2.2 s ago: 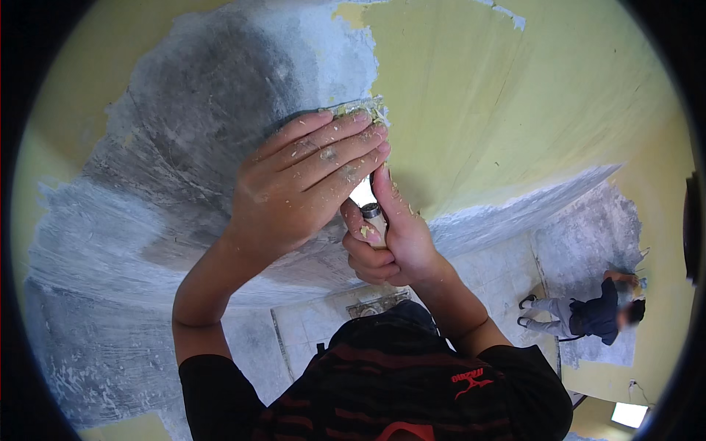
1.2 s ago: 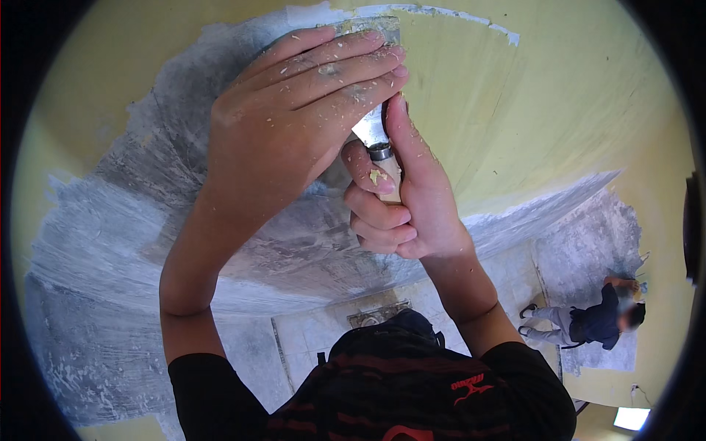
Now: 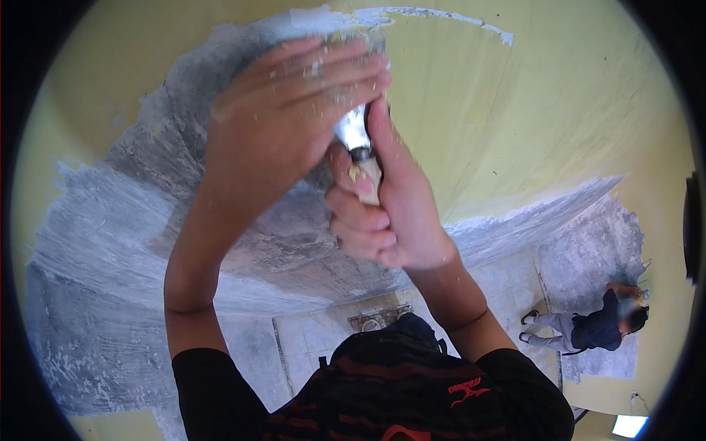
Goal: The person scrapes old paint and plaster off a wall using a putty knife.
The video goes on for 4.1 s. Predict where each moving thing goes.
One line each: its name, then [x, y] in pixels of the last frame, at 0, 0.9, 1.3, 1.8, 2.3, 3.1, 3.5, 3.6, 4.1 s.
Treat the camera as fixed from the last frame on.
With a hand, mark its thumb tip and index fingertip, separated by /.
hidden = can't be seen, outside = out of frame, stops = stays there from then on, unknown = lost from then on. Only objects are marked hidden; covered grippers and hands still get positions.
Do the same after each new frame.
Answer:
putty knife with wooden handle: [354, 132] [350, 131] [346, 147] [355, 150] [362, 160] [355, 155] [345, 149] [340, 139] [344, 141]
left hand: [317, 98]/[380, 80] [314, 104]/[379, 84] [313, 112]/[367, 91] [328, 114]/[366, 94] [327, 118]/[370, 101] [323, 122]/[371, 101] [320, 113]/[363, 96] [314, 106]/[362, 88] [319, 109]/[366, 88]
right hand: [386, 103]/[363, 184] [384, 105]/[373, 194] [379, 115]/[372, 201] [381, 114]/[376, 203] [383, 125]/[376, 208] [381, 128]/[362, 204] [376, 117]/[357, 197] stops

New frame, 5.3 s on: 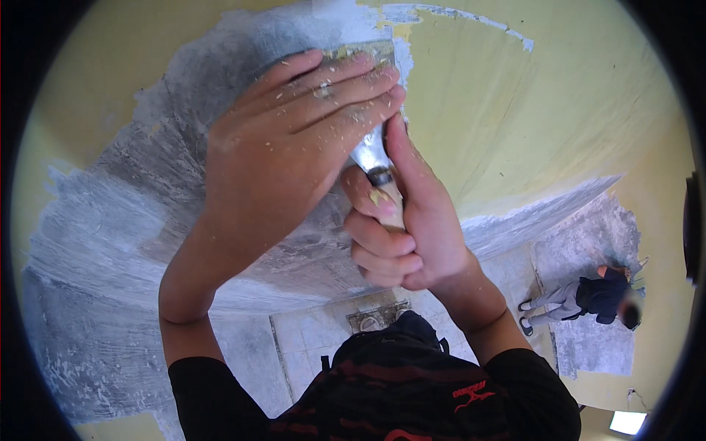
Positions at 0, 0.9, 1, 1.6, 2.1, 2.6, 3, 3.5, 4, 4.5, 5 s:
putty knife with wooden handle: [372, 153] [386, 139] [396, 157] [399, 155] [404, 156] [415, 146] [414, 117] [430, 146] [437, 97] [433, 120] [395, 241]
left hand: [357, 110]/[399, 83] [351, 115]/[412, 90] [363, 123]/[411, 95] [368, 120]/[422, 96] [375, 115]/[423, 93] [379, 113]/[431, 87] [387, 93]/[435, 75] [408, 111]/[453, 91] [422, 73]/[454, 49] [417, 91]/[455, 68] [379, 260]/[385, 253]

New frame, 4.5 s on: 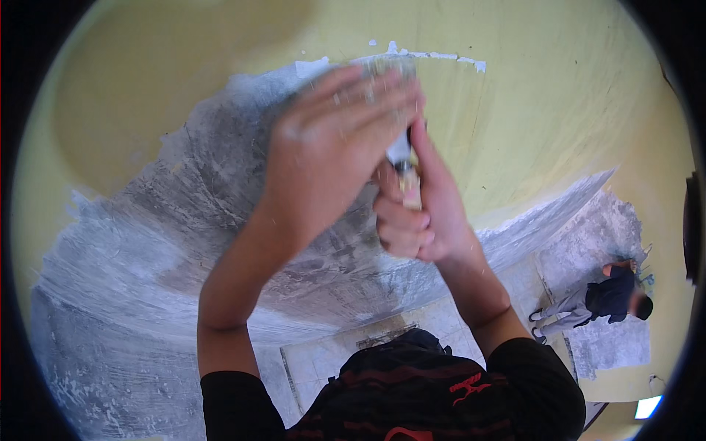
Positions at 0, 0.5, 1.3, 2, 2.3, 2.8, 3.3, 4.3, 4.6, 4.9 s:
putty knife with wooden handle: [399, 150] [391, 262] [385, 248] [388, 271] [386, 269] [383, 269] [382, 261] stops
left hand: [383, 128]/[412, 104] [377, 280]/[383, 273] [376, 298]/[376, 279] [378, 262]/[383, 272] [377, 261]/[376, 282] [376, 261]/[373, 283] [374, 252]/[375, 273] [373, 258]/[373, 281] [374, 255]/[373, 278] [372, 253]/[370, 278]
right hand: [420, 123]/[414, 197] [404, 266]/[398, 295] [392, 262]/[400, 272] [393, 274]/[391, 292] [390, 273]/[389, 291] [385, 275]/[385, 292] [385, 264]/[387, 285] [383, 272]/[385, 293] stops

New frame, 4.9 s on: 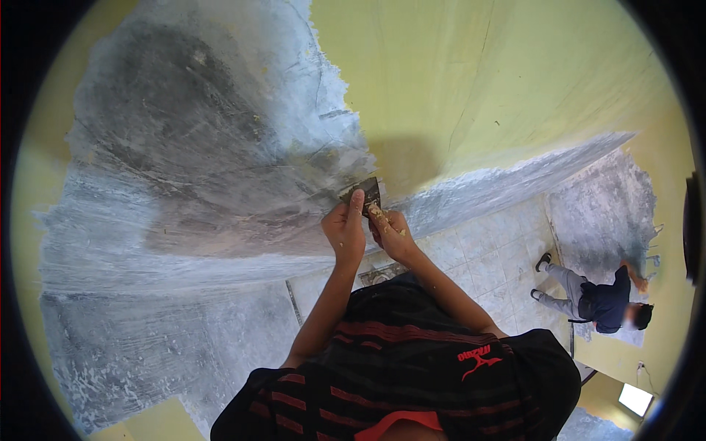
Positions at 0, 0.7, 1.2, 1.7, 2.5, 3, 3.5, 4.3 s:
left hand: [357, 192]/[356, 222] [357, 190]/[355, 220] [358, 193]/[357, 222] [363, 190]/[363, 217] [369, 194]/[368, 219] [359, 188]/[358, 218] [359, 180]/[358, 213] [362, 171]/[363, 203]
right hand: [371, 209]/[374, 236] [371, 207]/[374, 231] [371, 210]/[373, 231] [373, 205]/[376, 230] [377, 210]/[382, 233] [369, 207]/[372, 230] [369, 200]/[373, 225] [371, 193]/[374, 222]

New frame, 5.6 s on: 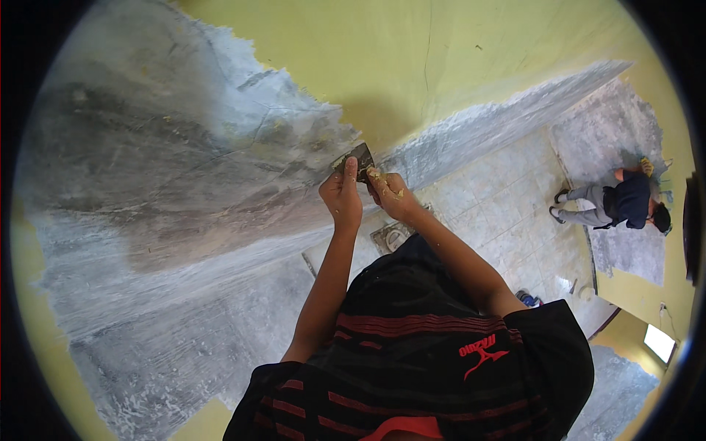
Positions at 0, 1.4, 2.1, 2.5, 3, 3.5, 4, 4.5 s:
putty knife with wooden handle: [365, 170] [362, 168] [338, 172] [342, 170] [352, 163] [349, 167] [347, 154] [352, 154]
left hand: [352, 160]/[356, 183] [348, 156]/[353, 182] [340, 160]/[335, 169] [345, 156]/[337, 163] [357, 148]/[345, 174] [360, 155]/[345, 182] [358, 150]/[342, 172] [362, 150]/[345, 171]
right hand: [370, 170]/[375, 196] [364, 166]/[369, 195] [345, 174]/[336, 204] [348, 174]/[336, 207] [359, 170]/[334, 196] [361, 172]/[345, 210] [355, 171]/[336, 209] [357, 168]/[332, 202]

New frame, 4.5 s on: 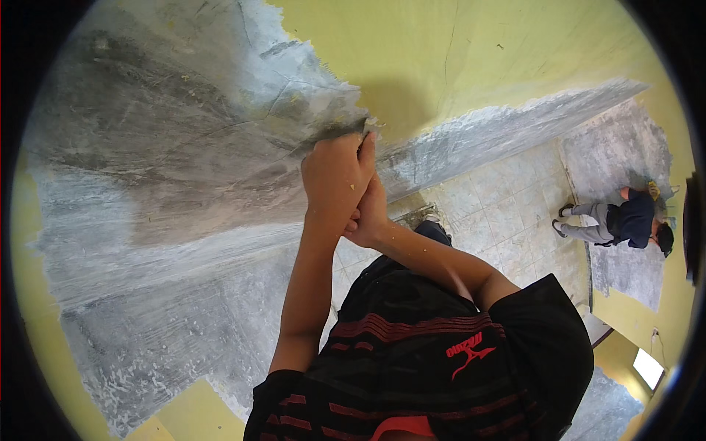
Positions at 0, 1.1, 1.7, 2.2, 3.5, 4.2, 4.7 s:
putty knife with wooden handle: [362, 141] [386, 152] [391, 149] [387, 135] [384, 157] stops
left hand: [373, 137]/[354, 158] [377, 140]/[374, 167] [378, 137]/[379, 165] [368, 123]/[375, 153] [368, 142]/[375, 166] [365, 138]/[375, 158] [363, 139]/[373, 160]
right hand: [366, 156]/[338, 187] [394, 147]/[394, 177] [394, 148]/[397, 179] [392, 140]/[394, 165] [392, 157]/[397, 181] [389, 153]/[394, 179] [388, 159]/[395, 188]

